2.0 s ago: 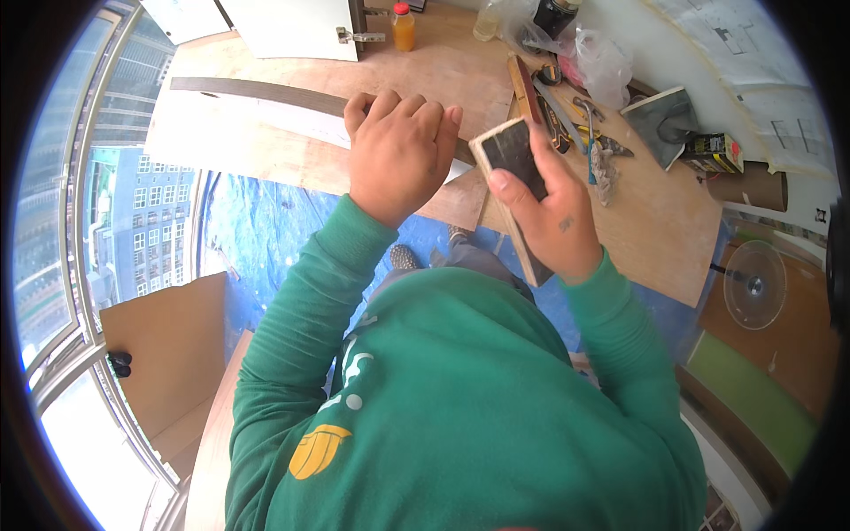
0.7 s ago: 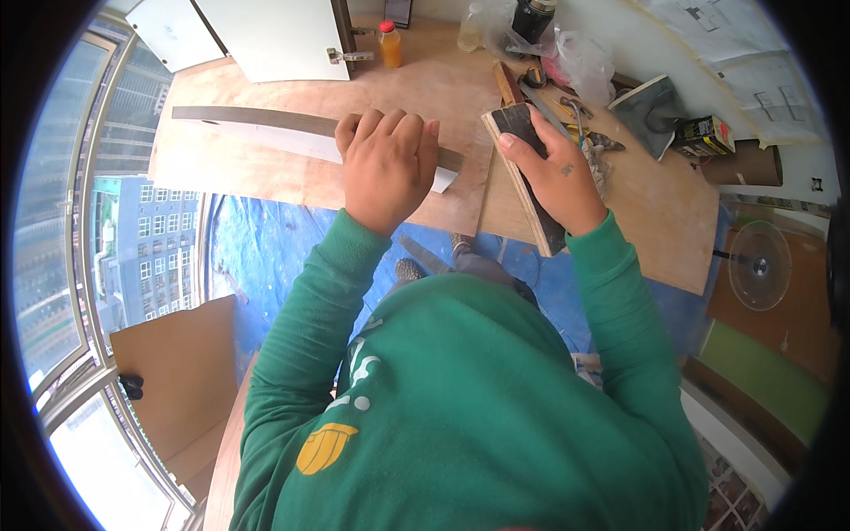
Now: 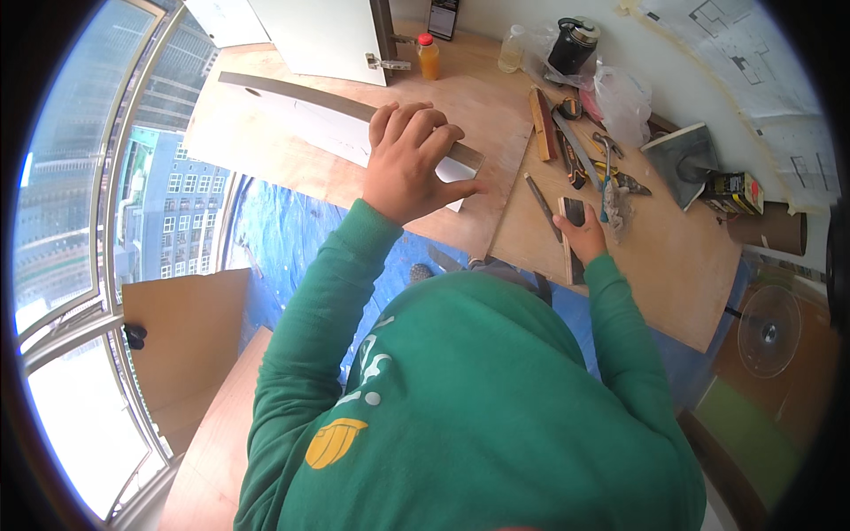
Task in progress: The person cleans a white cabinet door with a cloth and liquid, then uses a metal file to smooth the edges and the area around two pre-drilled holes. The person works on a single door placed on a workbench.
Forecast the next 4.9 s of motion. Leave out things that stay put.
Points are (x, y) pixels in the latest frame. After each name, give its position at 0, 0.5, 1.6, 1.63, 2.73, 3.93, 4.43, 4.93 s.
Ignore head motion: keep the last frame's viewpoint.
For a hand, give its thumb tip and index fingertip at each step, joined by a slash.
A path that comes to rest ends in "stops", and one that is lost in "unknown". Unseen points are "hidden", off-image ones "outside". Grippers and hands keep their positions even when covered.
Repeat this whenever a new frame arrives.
wooden sanding block with black face: (574, 239) (592, 239) (591, 243) (592, 243) (511, 176) (502, 187) (505, 203) (497, 184)
left hand: (481, 183)/(457, 137) (477, 177)/(461, 123) (453, 194)/(427, 173) (455, 193)/(428, 173) (471, 185)/(430, 88) (476, 186)/(425, 85) (473, 199)/(414, 94) (466, 206)/(413, 98)
right hand: (555, 217)/(582, 205) (581, 249)/(600, 226) (584, 256)/(599, 233) (584, 257)/(599, 233) (492, 180)/(499, 111) (495, 181)/(498, 110) (491, 165)/(475, 158) (472, 150)/(460, 150)

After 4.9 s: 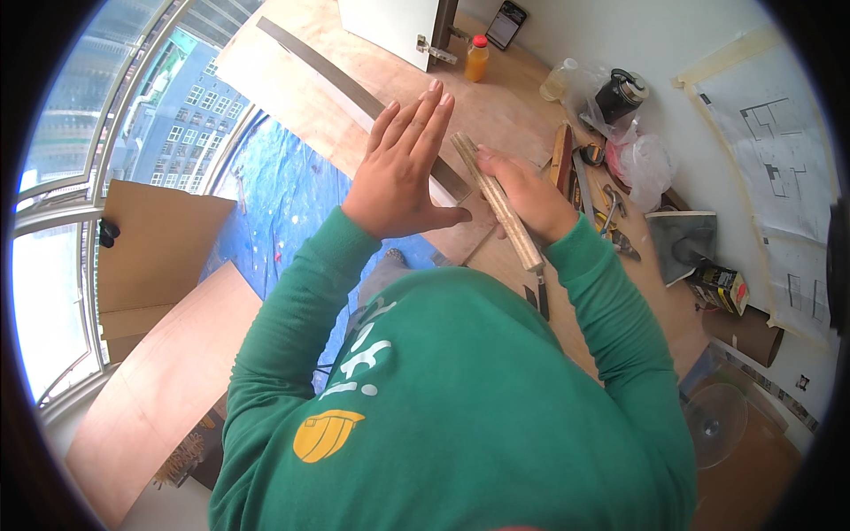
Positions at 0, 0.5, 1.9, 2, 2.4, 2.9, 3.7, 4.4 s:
white cabinet door with two holes: (361, 106) (361, 114) (356, 106) (357, 103) (370, 109) (391, 123) (391, 155) (387, 164)
wooden sanding block with black face: (498, 203) (525, 231) hidden hidden hidden (587, 318) stops
left hand: (460, 212)/(449, 94) (455, 219)/(454, 139) (480, 194)/(477, 172) (484, 194)/(479, 168) (398, 148)/(404, 132) (292, 65)/(303, 64) (331, 96)/(317, 114) (328, 99)/(319, 118)
right hand: (486, 162)/(474, 158) (508, 202)/(519, 190) (547, 270)/(553, 270) (523, 247)/(529, 228) (453, 208)/(460, 191) (470, 218)/(482, 205) (487, 199)/(491, 215) (474, 198)/(486, 216)

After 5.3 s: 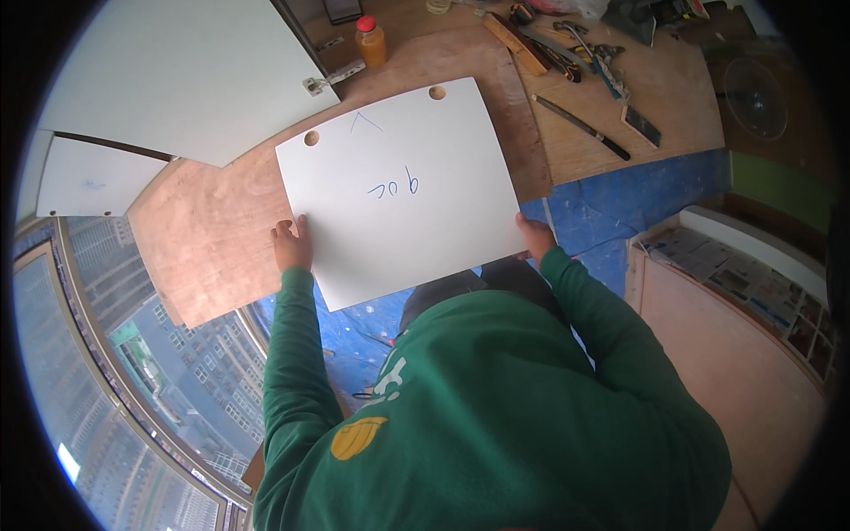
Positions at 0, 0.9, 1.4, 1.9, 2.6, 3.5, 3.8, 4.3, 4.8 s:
white cabinet door with two holes: (402, 190) (407, 177) (410, 176) stops
claw hammer with blue handle: (594, 57) (594, 57) (594, 57) (594, 57) (596, 58) (637, 94) (556, 165) (533, 178) (534, 172)
left hand: (303, 216)/(292, 224) (409, 194)/(403, 173) (428, 166)/(419, 143) (435, 122)/(407, 99) unknown
right hand: (517, 213)/(510, 228) (504, 214)/(503, 224) (545, 218)/(546, 232) (591, 60)/(592, 61) (588, 50)/(591, 45) (640, 79)/(635, 80) (553, 154)/(551, 163) (523, 164)/(518, 177) (524, 154)/(520, 167)

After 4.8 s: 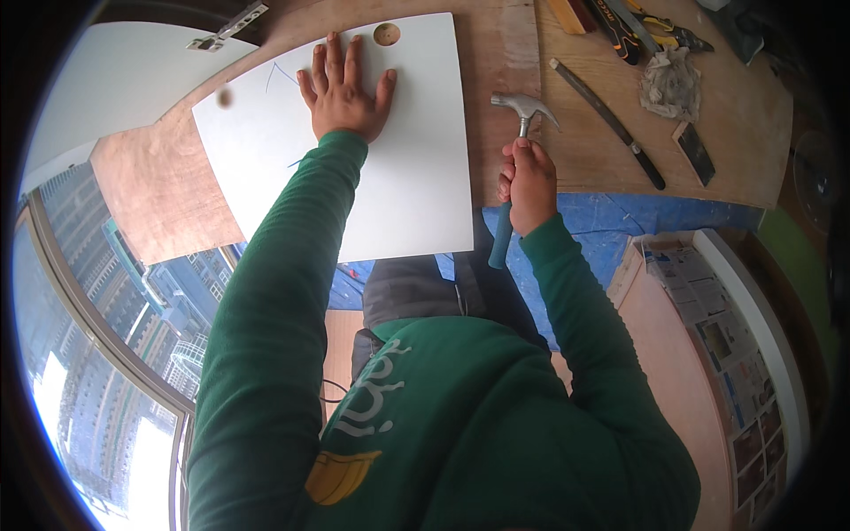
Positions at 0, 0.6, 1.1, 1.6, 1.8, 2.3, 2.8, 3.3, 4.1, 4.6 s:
claw hammer with blue handle: (514, 177) (494, 229) (495, 236) (615, 137) (627, 119) (628, 103) (633, 108) stops
crumpled grey cloth: (669, 84) (669, 84) (669, 84) (669, 84) (669, 84) (669, 84) (671, 79) (668, 52) (512, 59) (512, 59)
right hand: (512, 141)/(501, 158) (499, 198)/(488, 214) (496, 204)/(486, 221) (597, 120)/(601, 126) (612, 107)/(617, 102) (618, 94)/(624, 89) (650, 83)/(659, 90) (661, 72)/(668, 74) outside outside

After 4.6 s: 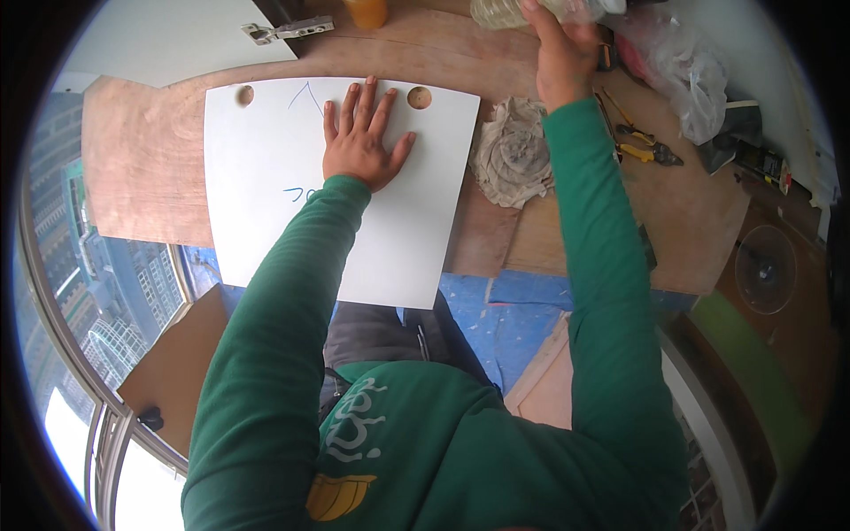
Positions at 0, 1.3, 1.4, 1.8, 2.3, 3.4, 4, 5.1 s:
crumpled grey cloth: (511, 151) (511, 151) (511, 151) (511, 151) (511, 151) (517, 153) (482, 147) (467, 154)
clear plastic bottle with white cap: (538, 9) (546, 207) (548, 208) (548, 214) (560, 143) hidden hidden hidden
right hand: (535, 5)/outside (533, 207)/(544, 195) (532, 209)/(543, 198) (531, 212)/(543, 200) (540, 147)/(560, 118) (536, 161)/(557, 155) (477, 175)/(496, 157) (456, 151)/(471, 153)

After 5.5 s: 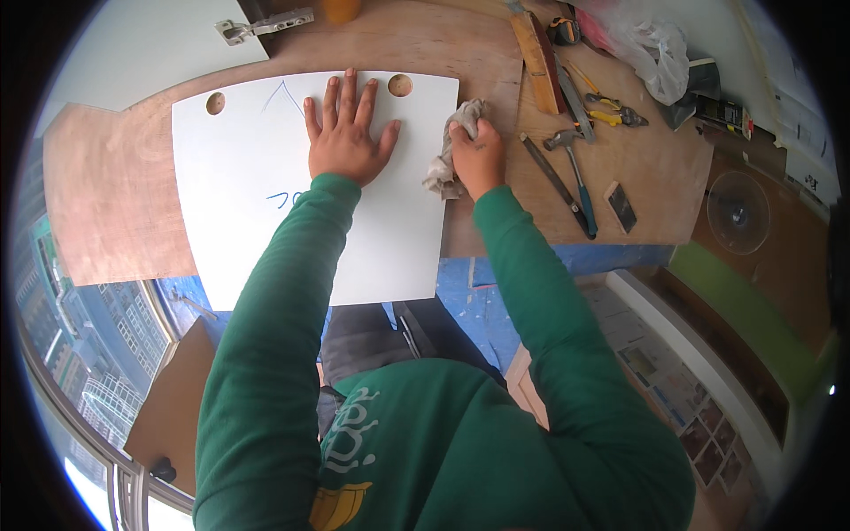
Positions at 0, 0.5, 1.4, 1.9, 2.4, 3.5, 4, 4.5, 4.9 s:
crumpled grey cloth: (454, 149) (462, 115) (470, 111) (473, 114) (448, 127) (431, 215) (435, 184) (426, 280) (417, 193)
right hand: (454, 117)/(465, 122) (464, 92)/(464, 96) (462, 90)/(474, 83) (464, 104)/(477, 97) (439, 110)/(456, 96) (437, 177)/(450, 180) (439, 151)/(451, 151) (427, 259)/(443, 263) (433, 168)/(446, 174)

